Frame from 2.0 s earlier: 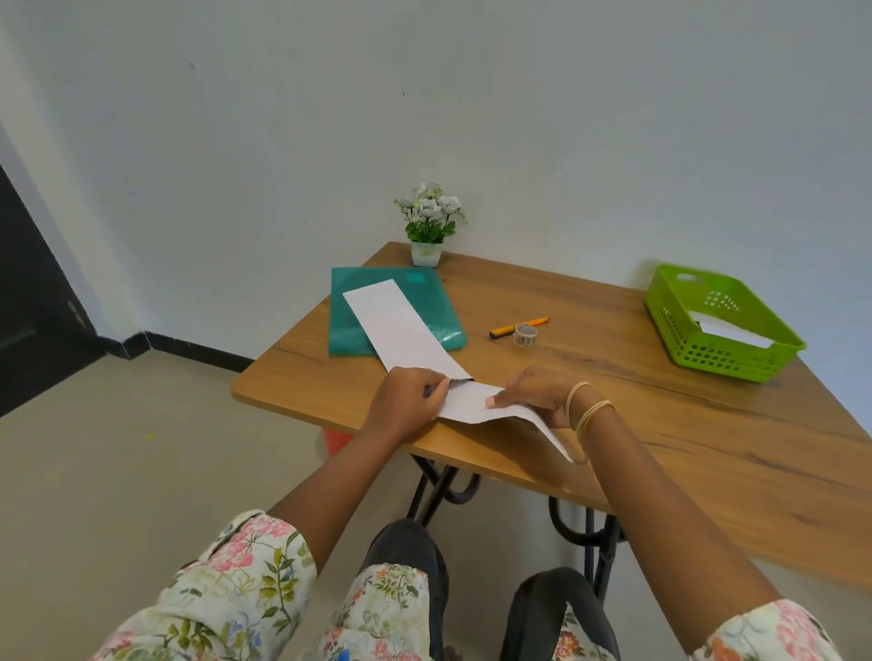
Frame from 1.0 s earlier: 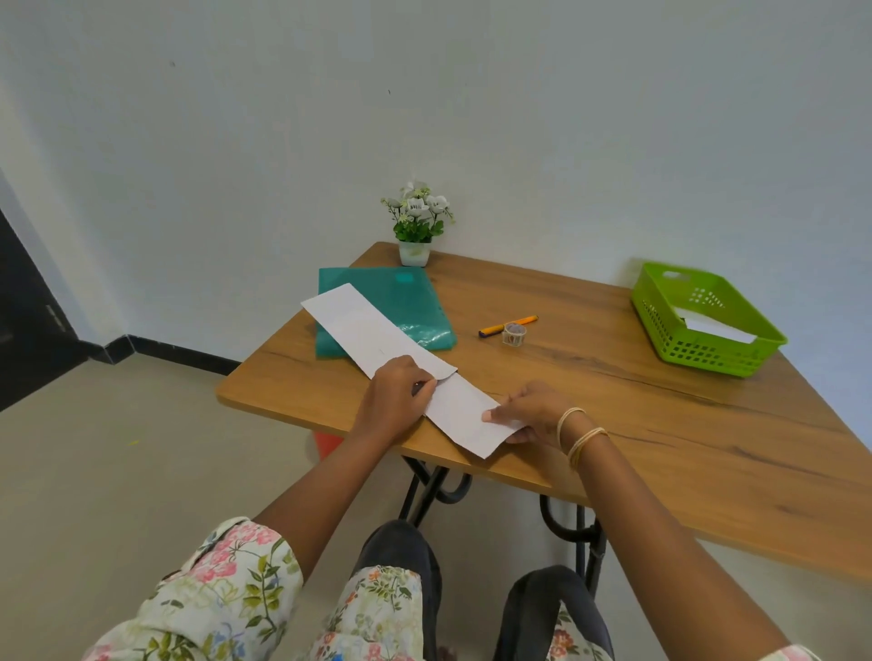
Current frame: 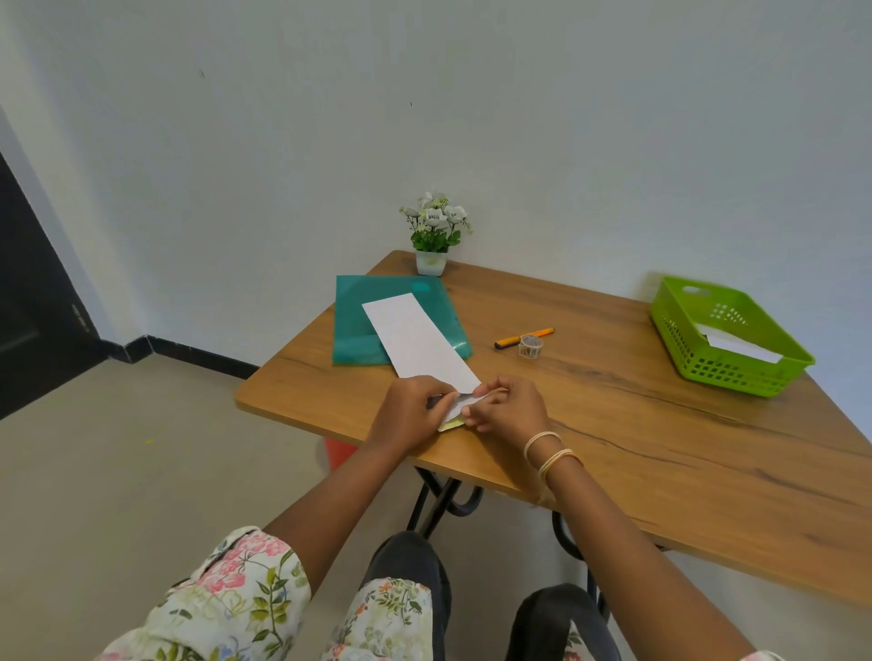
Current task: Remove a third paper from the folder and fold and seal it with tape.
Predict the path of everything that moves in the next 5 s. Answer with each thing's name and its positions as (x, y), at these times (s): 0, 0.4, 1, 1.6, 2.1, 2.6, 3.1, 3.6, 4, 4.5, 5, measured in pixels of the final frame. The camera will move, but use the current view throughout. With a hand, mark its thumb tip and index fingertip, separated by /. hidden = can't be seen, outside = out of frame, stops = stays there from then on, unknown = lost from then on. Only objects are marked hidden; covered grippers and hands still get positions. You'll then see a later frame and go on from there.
white envelope: (420, 349) (423, 349) (465, 364) (503, 369) (501, 366) (504, 365) (505, 368) (500, 367) (494, 365) (469, 338) (455, 358)
left hand: (454, 393)/(452, 383) (456, 399)/(458, 388) (472, 403)/(478, 385) (484, 425)/(487, 386) (505, 427)/(489, 414) (496, 421)/(505, 413) (495, 420)/(493, 410) (497, 423)/(492, 408) (503, 423)/(494, 390) (414, 354)/(414, 338) (377, 353)/(380, 348)
right hand: (465, 411)/(474, 397) (462, 399)/(477, 375) (522, 400)/(525, 397) (528, 428)/(520, 403) (517, 414)/(519, 412) (510, 429)/(503, 416) (539, 428)/(536, 420) (526, 400)/(538, 406) (520, 398)/(523, 403) (486, 354)/(491, 347) (528, 353)/(546, 349)

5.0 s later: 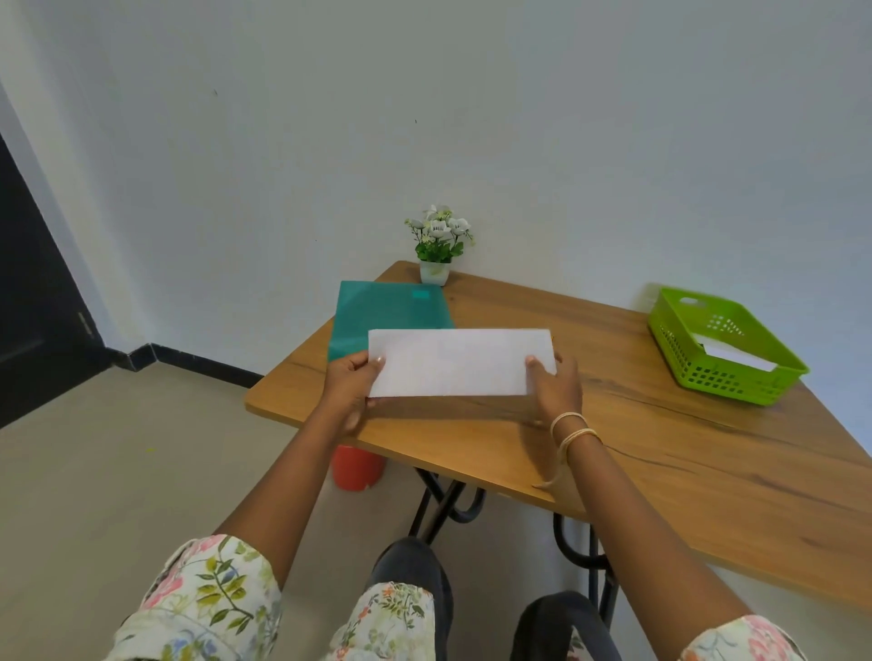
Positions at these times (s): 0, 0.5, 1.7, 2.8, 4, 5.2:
white envelope: (461, 363) (462, 398) (453, 396) stops
small patterned tape roll: (535, 354) (535, 354) (507, 358) (475, 374) (488, 357) (488, 356)
left hand: (383, 359)/(386, 354) (417, 385)/(400, 364) (474, 387)/(464, 369) (475, 382)/(478, 383) (490, 361)/(488, 355) (510, 376)/(511, 367)
right hand: (529, 360)/(547, 356) (536, 408)/(541, 387) (523, 358)/(518, 340) (485, 372)/(484, 371) (525, 377)/(524, 380) (524, 380)/(525, 373)

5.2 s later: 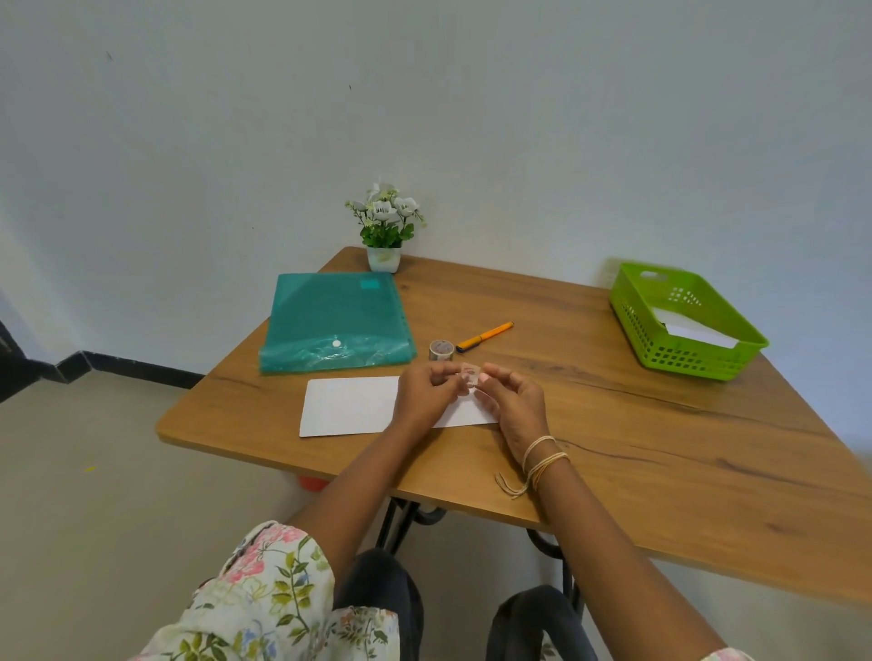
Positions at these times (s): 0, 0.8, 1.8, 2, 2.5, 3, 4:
white envelope: (399, 405) (399, 405) (399, 405) (399, 405) (399, 405) (401, 404) (481, 349)
piece of patterned tape: (470, 377) (481, 380) (482, 383) (482, 383) (482, 383) (482, 383) (440, 273)
left hand: (465, 374)/(466, 364) (466, 390)/(465, 367) (472, 388)/(475, 375) (472, 389)/(476, 375) (472, 389)/(464, 367) (436, 377)/(438, 361) (458, 315)/(449, 321)
right hand: (480, 378)/(481, 370) (485, 384)/(493, 378) (493, 379)/(488, 379) (486, 380)/(478, 378) (489, 383)/(480, 379) (462, 421)/(492, 381) (530, 354)/(524, 365)

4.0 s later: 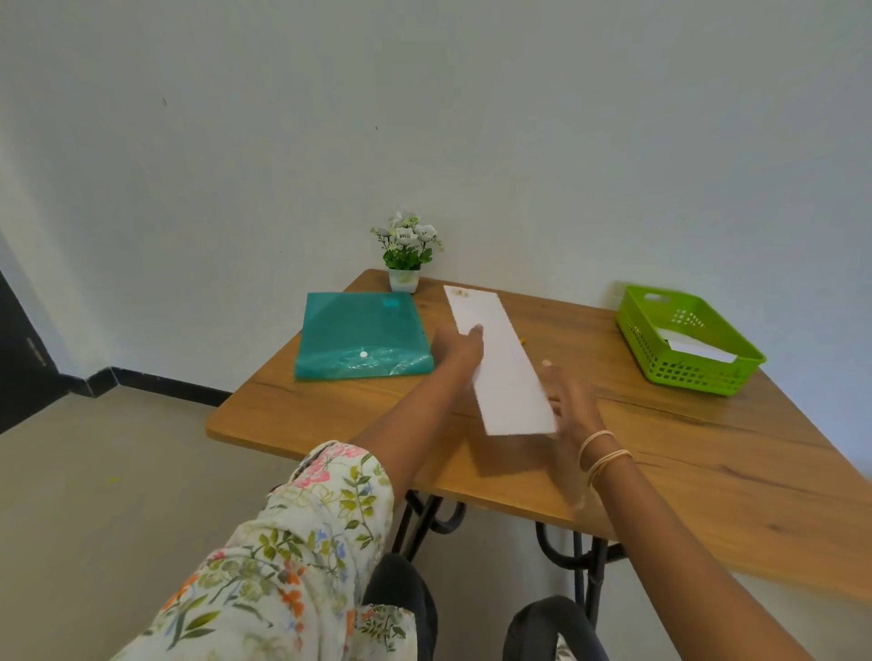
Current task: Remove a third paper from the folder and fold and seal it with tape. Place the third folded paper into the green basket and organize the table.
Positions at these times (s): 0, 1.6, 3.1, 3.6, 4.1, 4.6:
white envelope: (497, 358) (686, 334) (692, 339) stops
small patterned tape roll: (459, 364) (459, 364) (457, 353) (493, 372) (610, 413) (649, 406)
orange pen: (499, 351) (499, 351) (504, 347) (561, 368) (678, 411) (676, 411)
left hand: (476, 328)/(467, 335) (678, 349)/(672, 338) (468, 363)/(460, 341) (497, 383)/(498, 368) (619, 431)/(612, 398) (651, 423)/(641, 393)
right hand: (542, 364)/(536, 375) (705, 353)/(703, 351) (480, 360)/(485, 358) (563, 390)/(569, 382) (680, 434)/(681, 444) (686, 424)/(682, 420)

